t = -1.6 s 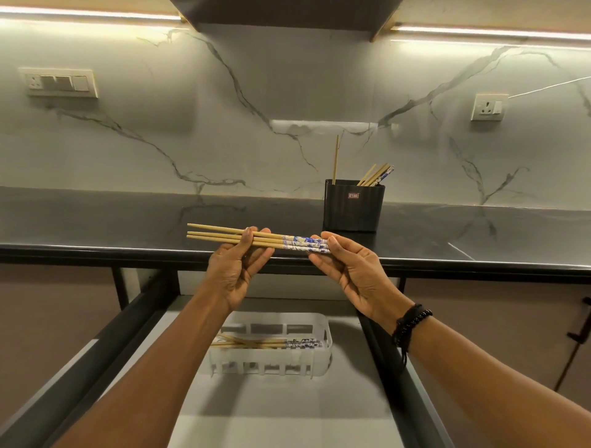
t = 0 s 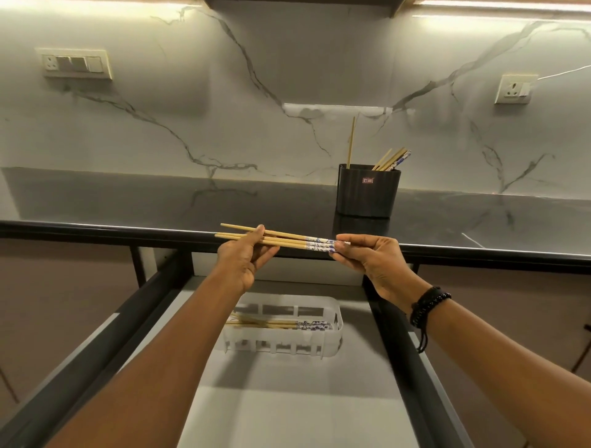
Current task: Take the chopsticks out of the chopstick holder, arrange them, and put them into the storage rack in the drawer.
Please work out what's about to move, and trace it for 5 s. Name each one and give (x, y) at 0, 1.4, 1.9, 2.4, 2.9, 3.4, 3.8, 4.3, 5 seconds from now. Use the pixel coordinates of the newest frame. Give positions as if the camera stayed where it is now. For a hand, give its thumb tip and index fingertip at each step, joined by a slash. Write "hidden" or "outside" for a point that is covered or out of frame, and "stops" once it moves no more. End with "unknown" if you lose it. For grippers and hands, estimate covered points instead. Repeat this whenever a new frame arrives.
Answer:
bunch of wooden chopsticks with blue-white ends: (280, 239) (272, 321) (272, 321) hidden hidden hidden hidden hidden hidden
bunch of wooden chopsticks with blue-white ends: hidden hidden hidden hidden hidden (371, 152) (354, 151) (346, 150) (352, 142)
right hand: (340, 246)/(335, 241) (318, 309)/(314, 305) (339, 229)/(339, 229) (384, 169)/(401, 159) (398, 142)/(394, 160) (397, 123)/(381, 141) (342, 156)/(352, 144) (335, 159)/(342, 154) (344, 129)/(347, 127)

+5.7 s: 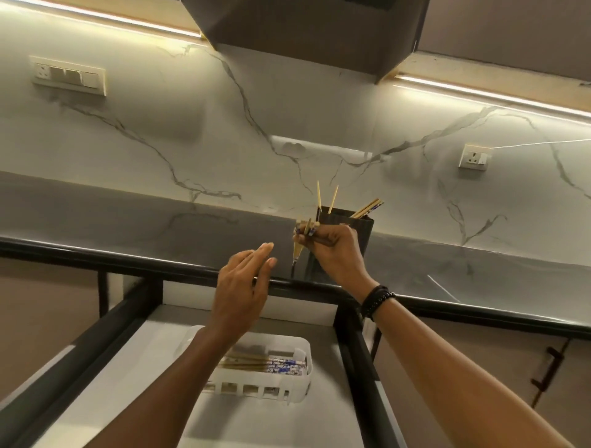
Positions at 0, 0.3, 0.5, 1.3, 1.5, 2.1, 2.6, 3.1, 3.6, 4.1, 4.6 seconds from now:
bunch of wooden chopsticks with blue-white ends: (301, 242) (290, 258) (291, 254) (290, 261) (287, 264) (258, 268) (303, 319) (297, 327) (299, 330) (297, 328) (290, 329)
left hand: (273, 263)/(270, 246) (286, 264)/(286, 242) (274, 246)/(275, 232) (235, 246)/(236, 240) (231, 247)/(231, 240) (199, 234)/(200, 232) (263, 256)/(263, 259) (257, 259)/(257, 263) (267, 268)/(272, 271) (274, 271)/(279, 274) (278, 271)/(283, 269)
right hand: (300, 238)/(299, 228) (289, 261)/(283, 253) (301, 249)/(299, 240) (326, 257)/(323, 262) (321, 260)/(318, 266) (338, 261)/(336, 273) (280, 271)/(274, 292) (271, 286)/(263, 302) (280, 290)/(270, 300) (280, 292)/(270, 303) (279, 303)/(268, 311)

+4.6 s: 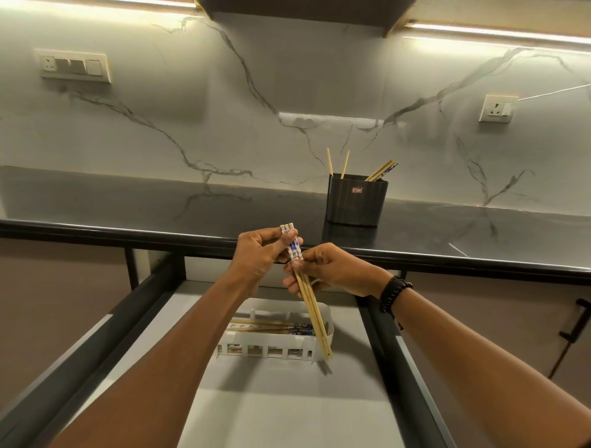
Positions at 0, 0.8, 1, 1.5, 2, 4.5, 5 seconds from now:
bunch of wooden chopsticks with blue-white ends: (307, 288) (316, 234) (299, 233) (280, 226) (275, 225) (269, 326) (269, 326)
left hand: (292, 233)/(297, 232) (309, 241)/(322, 257) (281, 229)/(294, 230) (259, 223)/(271, 223) (257, 220)/(266, 221) (228, 281)/(221, 278) (266, 245)/(265, 245)
right hand: (295, 264)/(286, 273) (339, 217)/(333, 213) (326, 222)/(317, 219) (356, 207)/(325, 208) (344, 209)/(321, 210) (307, 308)/(303, 305) (320, 248)/(318, 249)

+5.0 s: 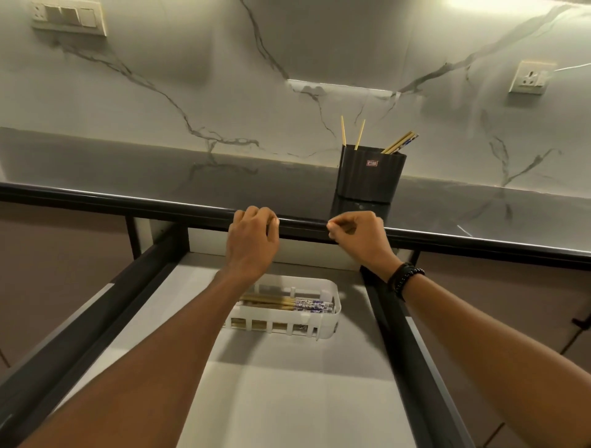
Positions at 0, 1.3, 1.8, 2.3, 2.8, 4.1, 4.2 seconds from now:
bunch of wooden chopsticks with blue-white ends: (395, 146) (394, 145) (384, 136) (382, 130) (383, 124) (359, 177) (350, 183)
left hand: (274, 217)/(273, 218) (280, 222)/(275, 214) (280, 221)/(273, 215) (282, 220)/(274, 217) (289, 219)/(278, 205) (256, 175)/(254, 169) (246, 179)/(241, 174)
right hand: (331, 224)/(329, 225) (406, 139)/(397, 143) (382, 134)/(386, 133) (382, 126)/(385, 123) (383, 117)/(383, 108) (394, 173)/(394, 170) (391, 182)/(388, 182)

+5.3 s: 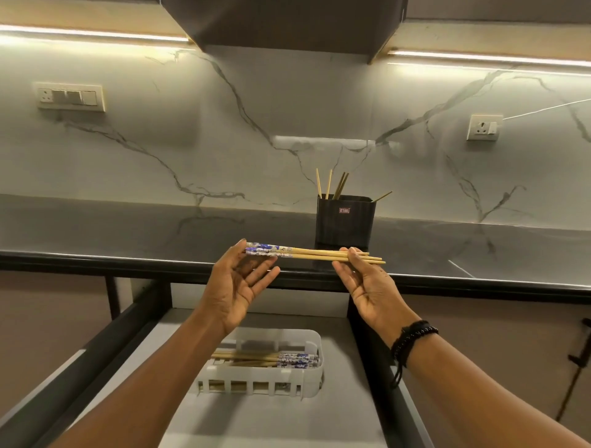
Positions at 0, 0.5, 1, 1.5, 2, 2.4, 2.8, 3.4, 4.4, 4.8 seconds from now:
bunch of wooden chopsticks with blue-white ends: (314, 254) (277, 259) (272, 263) (266, 264) (272, 263) (263, 258) (256, 248) (296, 306) (306, 278) (301, 268)
left hand: (248, 244)/(262, 246) (243, 248)/(252, 248) (249, 253)/(257, 253) (248, 254)/(258, 253) (256, 251)/(267, 252) (249, 251)/(260, 248) (257, 237)/(264, 243) (310, 287)/(311, 298) (313, 280)/(297, 266) (288, 260)/(310, 274)
right hand: (349, 253)/(344, 251) (352, 251)/(335, 252) (346, 255)/(336, 253) (336, 257)/(324, 253) (341, 257)/(339, 252) (330, 263)/(326, 259) (316, 262)/(320, 246) (307, 254)/(305, 250) (323, 251)/(318, 242) (339, 246)/(336, 240)

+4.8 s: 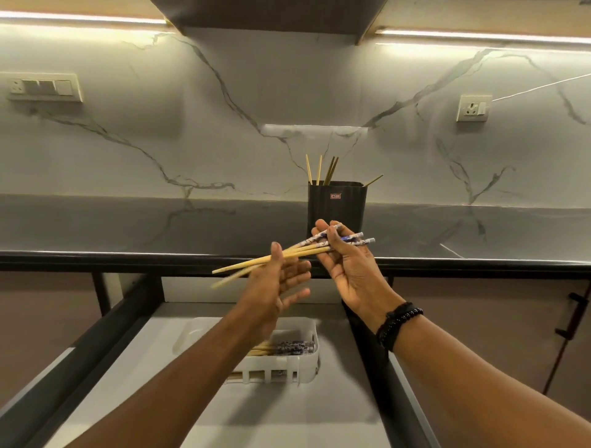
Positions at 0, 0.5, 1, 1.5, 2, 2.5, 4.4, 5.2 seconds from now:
bunch of wooden chopsticks with blue-white ends: (292, 254) (255, 246) (247, 247) (245, 249) (247, 245) (243, 256) (249, 346) (251, 350)
left hand: (279, 247)/(302, 261) (237, 235)/(248, 233) (250, 234)/(260, 233) (252, 235)/(264, 236) (248, 234)/(260, 232) (249, 244)/(261, 245) (202, 321)/(199, 324) (230, 281)/(226, 292)
right hand: (329, 230)/(327, 224) (346, 221)/(306, 226) (320, 229)/(299, 229) (313, 243)/(307, 240) (321, 229)/(305, 224) (303, 256)/(296, 247) (291, 347)/(287, 333) (296, 325)/(292, 314)

